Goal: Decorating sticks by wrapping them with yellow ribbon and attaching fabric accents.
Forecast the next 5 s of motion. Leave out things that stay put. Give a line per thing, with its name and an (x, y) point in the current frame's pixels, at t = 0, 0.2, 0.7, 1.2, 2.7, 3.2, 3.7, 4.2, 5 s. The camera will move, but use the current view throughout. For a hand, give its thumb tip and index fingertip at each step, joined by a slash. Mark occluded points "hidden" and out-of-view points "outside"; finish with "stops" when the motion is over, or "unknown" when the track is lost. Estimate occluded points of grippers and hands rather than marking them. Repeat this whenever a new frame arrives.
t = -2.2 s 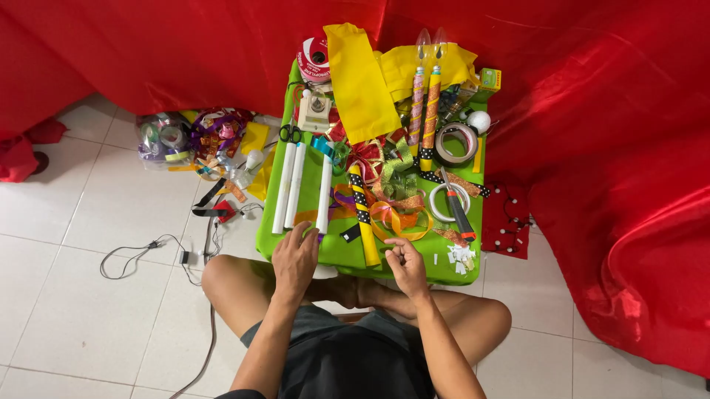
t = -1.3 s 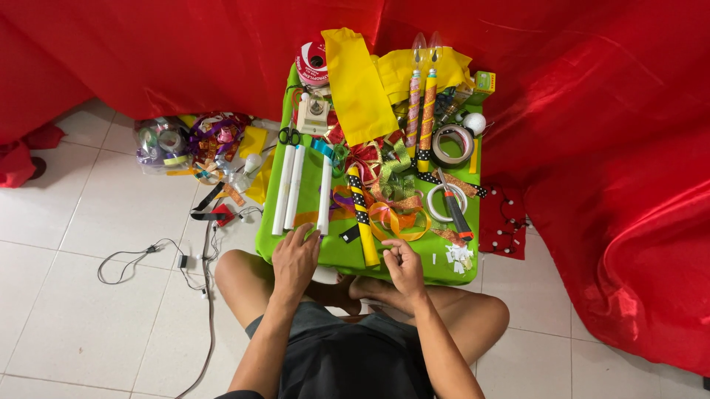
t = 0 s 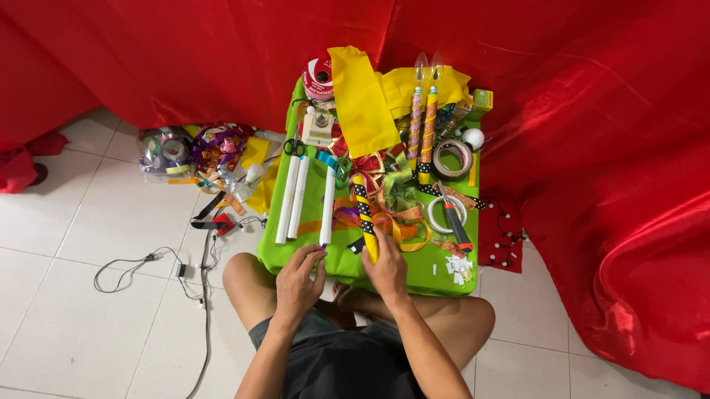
yellow stick wrapped with black polka-dot ribbon: (365, 221) (374, 220) (361, 264) (362, 279) (360, 272) (354, 265) (352, 264) (351, 270) (351, 277)
left hand: (320, 259)/(325, 253) (320, 258)/(325, 253) (358, 282)/(360, 250) (361, 284)/(364, 269) (350, 270)/(363, 260) (343, 265)/(354, 253) (340, 266)/(351, 252) (344, 273)/(354, 260) (359, 294)/(356, 258)
right hand: (367, 245)/(376, 227) (373, 250)/(384, 228) (383, 299)/(377, 265) (414, 282)/(379, 278) (379, 296)/(371, 278) (397, 287)/(382, 283) (384, 294)/(386, 288) (384, 289)/(390, 288) (387, 291)/(394, 284)

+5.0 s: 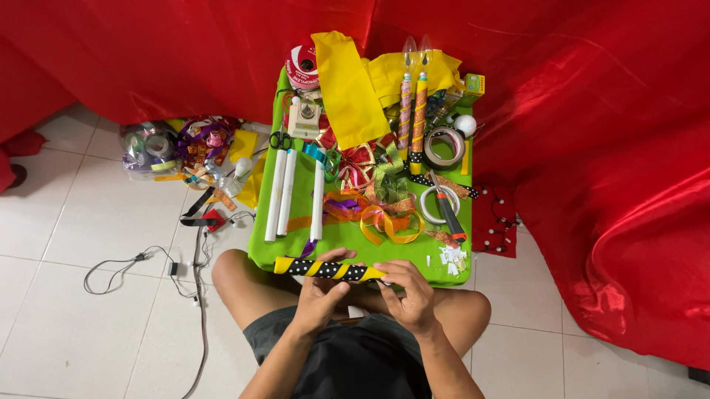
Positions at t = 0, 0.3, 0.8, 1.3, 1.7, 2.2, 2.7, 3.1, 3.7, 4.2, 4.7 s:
yellow stick wrapped with black polka-dot ribbon: (339, 270) (334, 272) (331, 272) (325, 298) (327, 294) (328, 289) (327, 300) (328, 304) (327, 306) (327, 312) (331, 311)
left hand: (348, 287)/(344, 251) (361, 287)/(360, 265) (360, 289)/(355, 265) (359, 292)/(347, 279) (361, 292)/(346, 278) (363, 290)/(348, 273) (361, 293)/(348, 280) (364, 294)/(350, 282) (360, 298)/(347, 283) (361, 302)/(347, 289) (369, 302)/(357, 291)
right hand: (377, 283)/(383, 276) (370, 285)/(376, 277) (369, 282)/(374, 277) (375, 307)/(376, 298) (366, 297)/(375, 296) (364, 299)/(369, 292) (375, 292)/(379, 287) (371, 290)/(374, 289) (373, 294)/(370, 290) (373, 296)/(378, 297) (375, 295)/(378, 299)

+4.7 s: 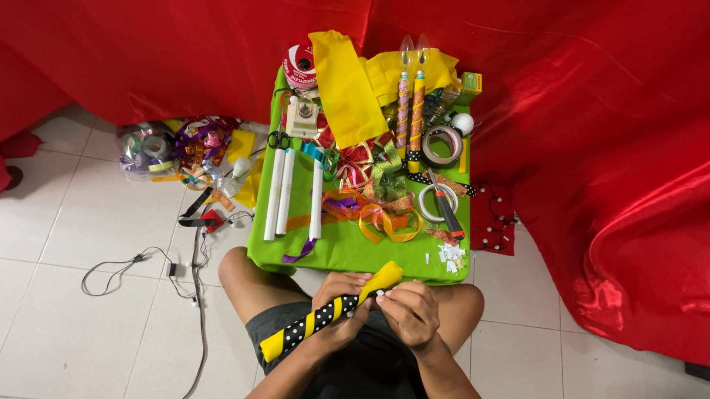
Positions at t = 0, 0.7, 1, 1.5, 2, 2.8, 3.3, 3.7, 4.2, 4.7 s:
yellow stick wrapped with black polka-dot ribbon: (334, 310) (339, 326) (339, 333) (343, 334) (351, 337) (351, 338) (347, 337) stops
left hand: (372, 301)/(359, 291) (375, 308)/(363, 303) (375, 309)/(365, 310) (375, 305)/(367, 308) (376, 325)/(374, 319) (375, 327)/(374, 323) (373, 321)/(369, 319) (373, 313)/(367, 316) stops
right hand: (377, 294)/(380, 298) (376, 296)/(379, 299) (380, 298)/(392, 302) (376, 300)/(381, 300) (376, 312)/(387, 310) (376, 313)/(393, 310) (381, 311)/(393, 311) (381, 310)/(393, 308) (380, 312)/(392, 314) (381, 312)/(397, 322)

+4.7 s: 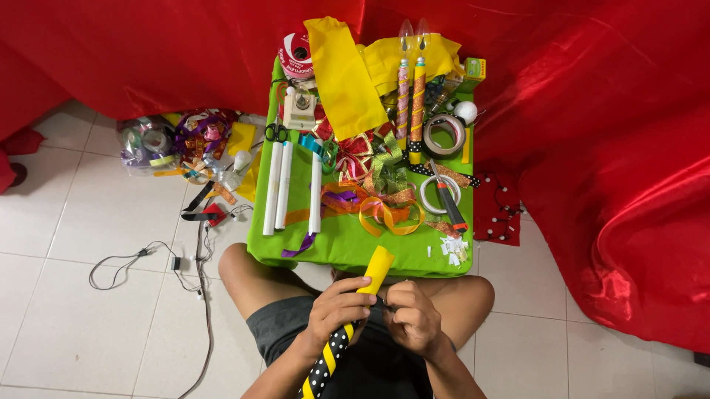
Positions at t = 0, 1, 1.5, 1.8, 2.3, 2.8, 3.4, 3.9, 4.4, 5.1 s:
yellow stick wrapped with black polka-dot ribbon: (343, 330) (356, 317) (364, 301) (379, 293) (371, 293) (366, 292) (364, 299) (357, 298) (353, 299) (347, 298)
left hand: (371, 309)/(366, 312) (371, 301)/(371, 297) (367, 292)/(380, 274) (371, 297)/(375, 277) (372, 295)/(371, 273) (369, 289)/(372, 272) (365, 286)/(372, 268) (358, 280)/(367, 266) (367, 284)/(363, 274) (366, 285)/(361, 276)
right hand: (381, 308)/(397, 318) (362, 319)/(361, 278) (366, 303)/(366, 286) (378, 300)/(376, 275) (373, 312)/(370, 290) (373, 297)/(375, 281) (375, 277)/(374, 277) (378, 275)/(375, 275) (381, 280)/(379, 280) (375, 288)/(372, 285)

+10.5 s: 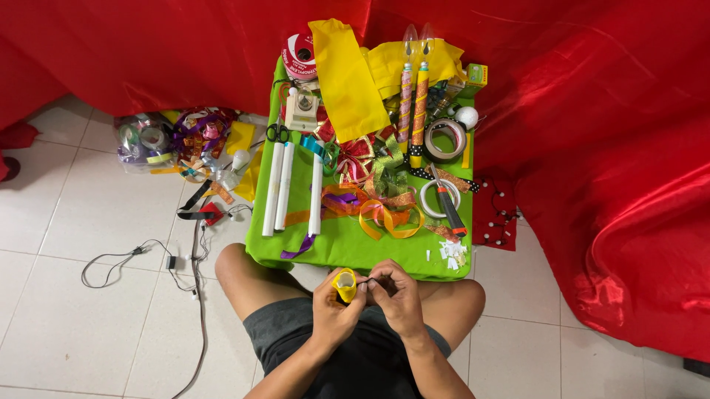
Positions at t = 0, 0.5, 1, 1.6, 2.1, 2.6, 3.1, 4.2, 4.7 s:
right hand: (367, 286)/(371, 282) (369, 284)/(373, 285) (372, 284)/(376, 284) (374, 284)/(373, 282) (379, 294)/(382, 286) (372, 294)/(375, 282) (378, 296)/(375, 290) (378, 292)/(376, 293) (379, 291)/(379, 295)

